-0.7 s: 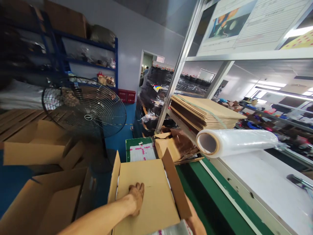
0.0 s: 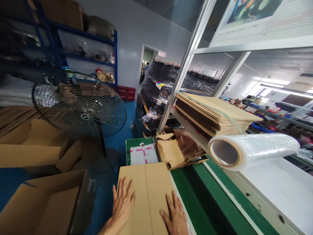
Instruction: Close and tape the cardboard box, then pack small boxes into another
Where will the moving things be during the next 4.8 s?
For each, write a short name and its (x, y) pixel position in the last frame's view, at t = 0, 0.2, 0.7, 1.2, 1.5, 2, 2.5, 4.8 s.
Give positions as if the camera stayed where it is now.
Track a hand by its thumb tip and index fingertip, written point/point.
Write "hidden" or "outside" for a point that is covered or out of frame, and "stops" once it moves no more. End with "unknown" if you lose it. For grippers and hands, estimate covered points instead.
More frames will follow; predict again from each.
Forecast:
filled brown cardboard box: (147, 199) (148, 200) (149, 201) outside outside outside outside hidden
left hand: (132, 192)/(133, 180) (140, 185)/(139, 167) (147, 177)/(142, 170) outside/(147, 216) outside/(153, 207) outside outside unknown
right hand: (163, 209)/(167, 196) (163, 208)/(166, 194) (180, 221)/(185, 223) outside (193, 231)/(197, 221) (191, 230)/(198, 221) (202, 233)/(209, 220) unknown

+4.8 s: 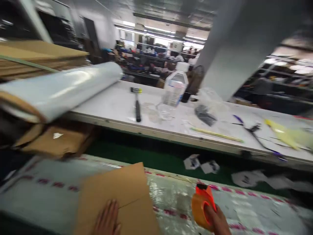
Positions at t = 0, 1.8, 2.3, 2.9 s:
filled brown cardboard box: hidden (108, 223) (105, 234) (110, 227)
orange tape dispenser: (204, 206) outside outside (150, 203)
right hand: (203, 201)/(200, 202) (115, 227)/(99, 217) (109, 233)/(97, 221) (165, 204)/(148, 198)

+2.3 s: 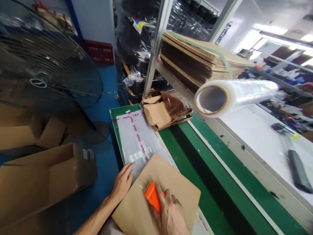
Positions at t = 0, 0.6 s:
orange tape dispenser: (154, 197) outside
left hand: (135, 175)/(137, 165) (144, 194)/(152, 179)
right hand: (158, 205)/(156, 185) outside/(197, 227)

